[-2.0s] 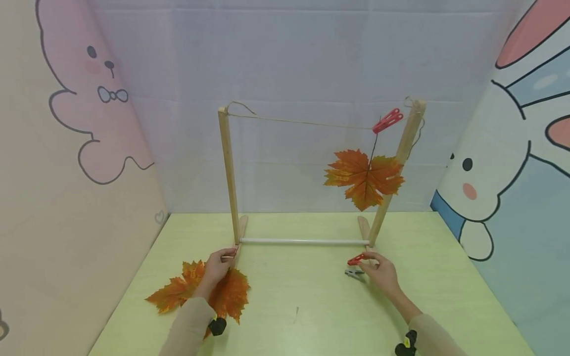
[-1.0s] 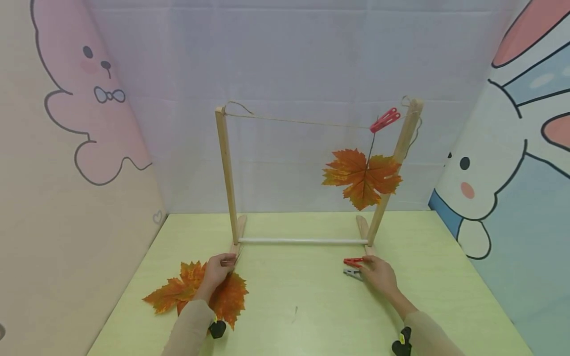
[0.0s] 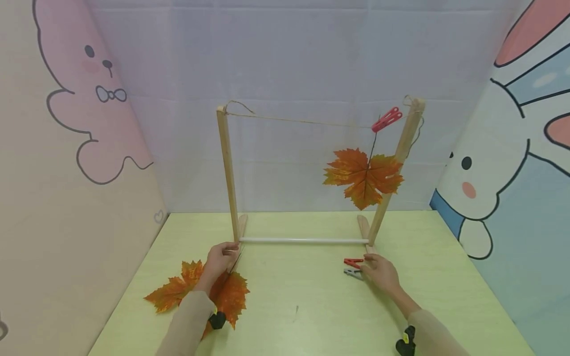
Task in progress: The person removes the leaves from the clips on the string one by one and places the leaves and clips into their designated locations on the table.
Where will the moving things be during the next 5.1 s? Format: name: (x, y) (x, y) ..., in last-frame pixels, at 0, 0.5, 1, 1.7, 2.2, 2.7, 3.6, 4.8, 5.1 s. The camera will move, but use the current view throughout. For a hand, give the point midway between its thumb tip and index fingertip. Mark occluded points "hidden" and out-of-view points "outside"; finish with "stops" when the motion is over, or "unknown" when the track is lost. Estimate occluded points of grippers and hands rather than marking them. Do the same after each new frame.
left hand: (235, 250) (257, 240) (280, 227) (298, 207) (313, 188) (333, 178) (357, 167) (372, 148) (374, 147)
right hand: (362, 261) (361, 254) (361, 244) (359, 230) (363, 212) (371, 187) (397, 132) (399, 114) (399, 114)

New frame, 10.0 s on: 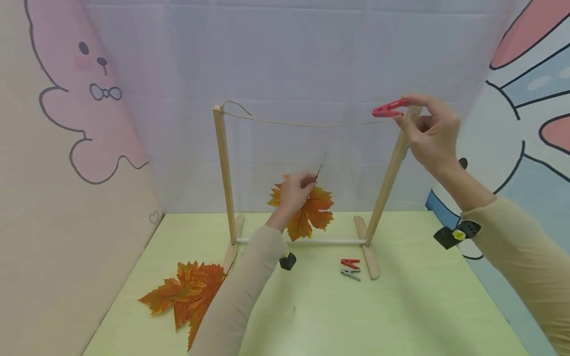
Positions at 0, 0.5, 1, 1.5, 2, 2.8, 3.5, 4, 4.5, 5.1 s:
orange maple leaf: (305, 209) (287, 214) (277, 220) (277, 241) (276, 253) (264, 270) (251, 281) (248, 293) (250, 300) (254, 301)
pinkish-red plastic clip: (388, 109) (386, 125) (375, 161) (374, 189) (372, 211) (365, 239) (362, 257) (360, 263) (362, 264) (357, 268)
left hand: (316, 180) (299, 185) (288, 192) (281, 208) (279, 220) (270, 234) (257, 245) (255, 256) (255, 265) (258, 267)
right hand: (398, 107) (394, 126) (382, 163) (378, 192) (377, 215) (368, 241) (367, 258) (365, 263) (365, 265) (361, 269)

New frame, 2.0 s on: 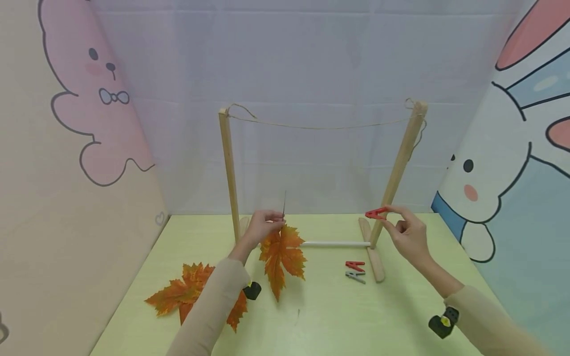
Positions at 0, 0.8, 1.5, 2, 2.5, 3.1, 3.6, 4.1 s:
orange maple leaf: (281, 254) (269, 271) (255, 283) (253, 294) (255, 301) (258, 302) stops
pinkish-red plastic clip: (377, 213) (370, 241) (367, 259) (365, 265) (366, 266) (362, 270) (358, 272) (357, 277)
left hand: (283, 221) (274, 236) (261, 247) (260, 257) (260, 266) (262, 268) stops
right hand: (381, 216) (372, 243) (371, 260) (369, 265) (369, 267) (366, 271) (362, 272) (360, 277)

